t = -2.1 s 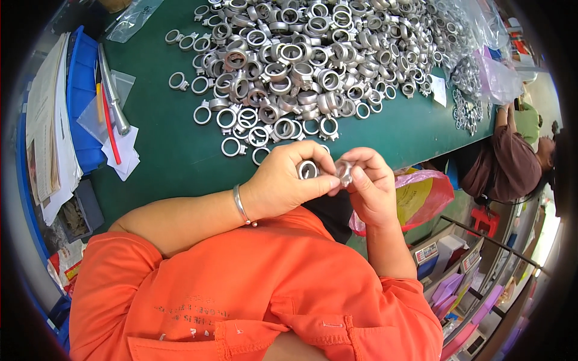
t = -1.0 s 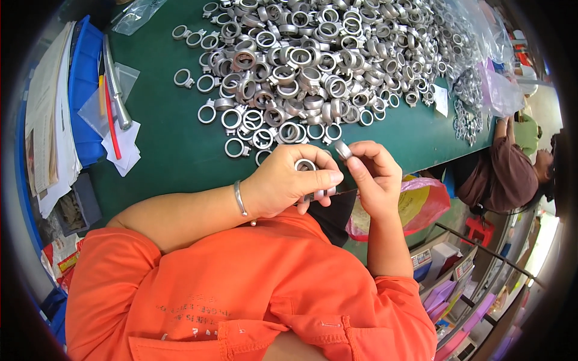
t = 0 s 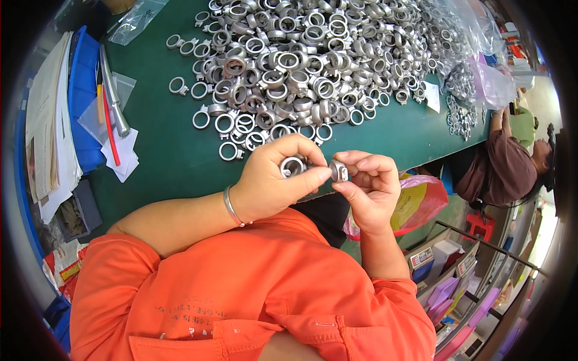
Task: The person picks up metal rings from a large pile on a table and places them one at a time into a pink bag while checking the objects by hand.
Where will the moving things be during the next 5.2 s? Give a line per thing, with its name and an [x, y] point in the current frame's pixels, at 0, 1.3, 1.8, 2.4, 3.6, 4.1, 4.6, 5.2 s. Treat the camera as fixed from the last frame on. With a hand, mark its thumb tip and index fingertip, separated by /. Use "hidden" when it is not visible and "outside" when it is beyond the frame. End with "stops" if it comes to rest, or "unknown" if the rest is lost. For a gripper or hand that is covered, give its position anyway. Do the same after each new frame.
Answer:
metal ring: hidden [325, 163] [323, 176] [325, 179] [294, 176] [288, 177] hidden hidden
metal ring: [323, 133] [323, 133] [323, 133] [323, 133] [323, 168] [330, 172] [315, 178] hidden
left hand: [324, 174]/[319, 168] [288, 133]/[289, 124] [313, 174]/[312, 173] [311, 185]/[312, 180] [314, 179]/[315, 175] [310, 178]/[307, 169] [309, 175]/[319, 164] [315, 183]/[314, 175]
right hand: [338, 187]/[361, 166] [378, 176]/[378, 173] [320, 185]/[326, 179] [331, 180]/[328, 160] [325, 178]/[324, 176] [330, 185]/[347, 170] [346, 139]/[345, 133] [327, 168]/[325, 162]

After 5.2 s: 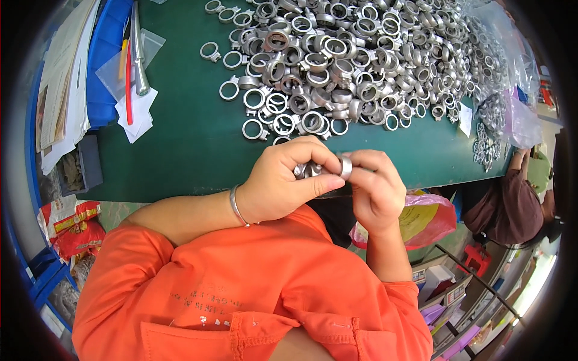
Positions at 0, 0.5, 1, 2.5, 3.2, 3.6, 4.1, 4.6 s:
metal ring: hidden hidden hidden hidden hidden [356, 113] [348, 162] [351, 167]
left hand: [338, 181]/[339, 172] [331, 176]/[334, 170] [333, 176]/[338, 170] [334, 181]/[336, 171] [333, 159]/[340, 164] [331, 175]/[330, 172] [335, 175]/[338, 170] [331, 174]/[334, 161]
right hand: [351, 168]/[352, 162] [342, 182]/[371, 153] [343, 181]/[359, 174] [358, 155]/[357, 139] [343, 182]/[355, 177] [354, 121]/[362, 117] [336, 173]/[348, 163] [350, 176]/[356, 174]

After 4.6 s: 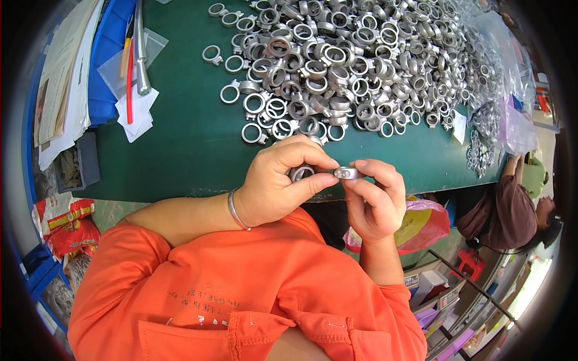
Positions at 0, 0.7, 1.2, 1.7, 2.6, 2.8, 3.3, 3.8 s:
pink plastic bag: [419, 226] [419, 226] [419, 226] [419, 226] [419, 226] [419, 226] [403, 225] [423, 224]
metal ring: hidden [344, 129] [339, 169] [349, 179] hidden hidden hidden hidden
bunch of metal rings: [303, 174] [302, 173] [302, 172] [301, 177] [408, 225] [360, 208] hidden hidden
left hand: [327, 178]/[331, 166] [324, 177]/[323, 176] [330, 182]/[331, 172] [328, 183]/[325, 170] [364, 167]/[370, 166] [369, 167]/[374, 165] [346, 138]/[348, 130] [350, 164]/[358, 157]
right hand: [346, 181]/[352, 179] [345, 138]/[352, 132] [337, 177]/[346, 172] [345, 192]/[352, 163] [415, 217]/[415, 218] [370, 195]/[366, 194] [433, 201]/[444, 203] [377, 159]/[383, 159]

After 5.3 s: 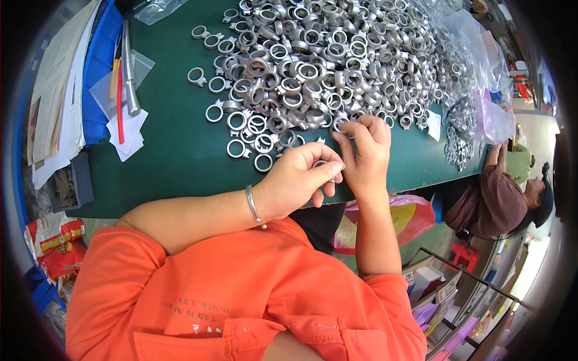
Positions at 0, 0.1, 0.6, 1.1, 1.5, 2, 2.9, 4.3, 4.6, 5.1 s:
metal ring: [344, 128] [347, 130] [348, 159] [359, 165] [333, 177] hidden hidden hidden hidden hidden
metal ring: hidden hidden hidden hidden hidden [351, 154] [356, 172] hidden hidden hidden
metal ring: hidden hidden [351, 132] [351, 132] [351, 132] [351, 132] [351, 132] [351, 173] [359, 165] hidden
bunch of metal rings: hidden hidden hidden hidden hidden [315, 168] [316, 168] [321, 181] [318, 173] [330, 184]
left hand: [337, 164]/[341, 169] [337, 165]/[338, 167] [338, 170]/[340, 166] [340, 169]/[338, 170] [334, 151]/[341, 164] [338, 171]/[338, 167] [342, 165]/[338, 175] [339, 185]/[341, 180] [342, 175]/[340, 175] [342, 164]/[348, 172]
right hand: [341, 134]/[348, 124] [345, 141]/[352, 137] [361, 158]/[352, 150] [360, 181]/[379, 158] [344, 184]/[351, 176] [346, 164]/[352, 161] [352, 187]/[365, 176] [362, 168]/[350, 158] [357, 182]/[381, 154] [358, 148]/[358, 142]

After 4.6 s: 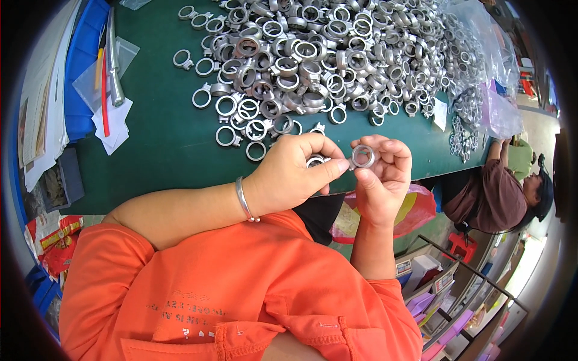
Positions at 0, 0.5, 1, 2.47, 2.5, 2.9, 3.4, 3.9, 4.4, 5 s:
metal ring: [338, 116] [338, 116] [351, 146] hidden hidden hidden hidden hidden hidden hidden
metal ring: hidden hidden [353, 109] [359, 125] [358, 130] [352, 159] [360, 160] hidden hidden hidden
bunch of metal rings: [317, 162] [330, 174] [315, 155] [316, 163] [316, 164] [316, 161] [311, 155] [345, 177] [351, 202] hidden
left hand: [343, 165]/[341, 165] [343, 153]/[349, 161] [339, 158]/[341, 154] [339, 160]/[338, 161] [340, 163]/[336, 163] [339, 174]/[340, 165] [333, 168]/[325, 150] [336, 173]/[347, 157] [321, 145]/[330, 147] [325, 156]/[333, 153]
right hand: [359, 174]/[387, 144] [361, 135]/[361, 129] [349, 156]/[354, 154] [351, 138]/[358, 134] [351, 145]/[358, 140] [352, 162]/[360, 153] [360, 175]/[375, 152] [362, 160]/[345, 150] [358, 193]/[356, 190] [397, 143]/[400, 139]

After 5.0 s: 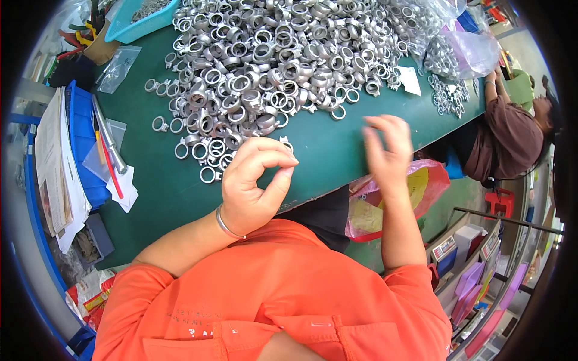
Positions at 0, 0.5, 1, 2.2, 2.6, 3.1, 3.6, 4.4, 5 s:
metal ring: [338, 112] [338, 112] [338, 112] [338, 112] [338, 112] [338, 112] [331, 129] [309, 151] [309, 153]
left hand: [290, 166]/[292, 161] [302, 166]/[306, 166] [307, 177]/[306, 170] [303, 165]/[308, 160] [299, 160]/[306, 159] [297, 157]/[310, 158] [302, 159]/[309, 157] [302, 161]/[308, 158] [299, 154]/[305, 159]
right hand: [372, 129]/[372, 123] [321, 170]/[322, 165] [331, 152]/[323, 149] [325, 168]/[346, 148] [322, 170]/[346, 150] [322, 172]/[341, 159] [332, 141]/[334, 134] [315, 165]/[316, 143] [313, 165]/[316, 158]

